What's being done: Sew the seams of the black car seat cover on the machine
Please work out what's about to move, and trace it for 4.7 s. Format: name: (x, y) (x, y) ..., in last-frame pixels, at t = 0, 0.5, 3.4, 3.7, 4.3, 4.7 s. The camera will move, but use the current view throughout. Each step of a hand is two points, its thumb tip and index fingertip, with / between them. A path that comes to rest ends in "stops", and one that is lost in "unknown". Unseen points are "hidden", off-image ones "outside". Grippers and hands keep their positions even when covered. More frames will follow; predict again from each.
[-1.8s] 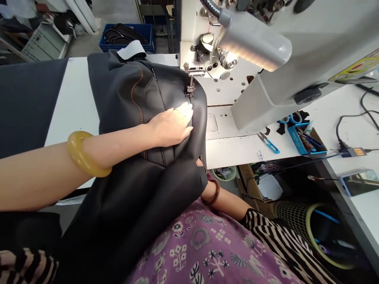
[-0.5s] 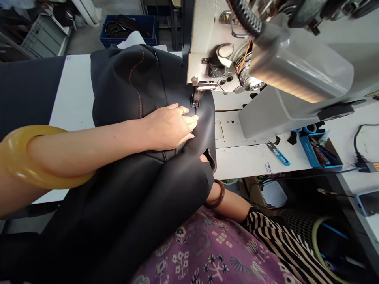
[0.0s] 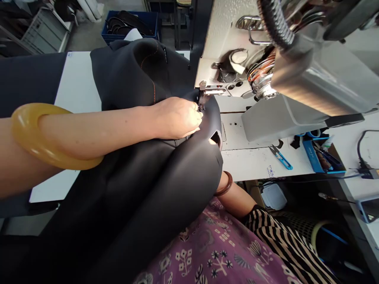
black car seat cover: (153, 158) (165, 159) (170, 127) (167, 128) (171, 123) (170, 114)
left hand: (197, 128)/(194, 128) (187, 140)/(199, 125) (204, 207)/(184, 210) (182, 205)/(161, 216) (198, 164)/(193, 165) (197, 145)/(200, 122)

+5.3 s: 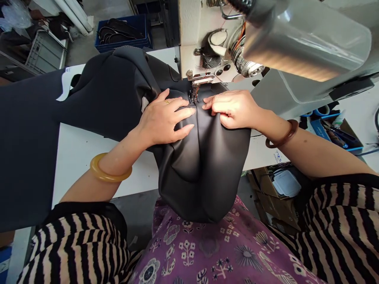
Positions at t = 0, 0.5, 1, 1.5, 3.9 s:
left hand: (191, 125)/(194, 113) (185, 119)/(191, 111) (178, 114)/(191, 112) (178, 107)/(190, 108) unknown
right hand: (219, 115)/(210, 118) (221, 114)/(207, 117) (219, 109)/(208, 114) (221, 104)/(212, 110) (246, 122)/(243, 118)

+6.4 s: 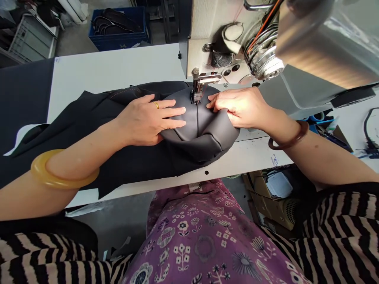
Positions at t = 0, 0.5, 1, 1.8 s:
black car seat cover: (136, 138) (133, 136) (135, 130) (140, 131)
left hand: (162, 130)/(182, 126) (165, 120)/(180, 122) (193, 138)/(193, 134) (208, 129)/(206, 128)

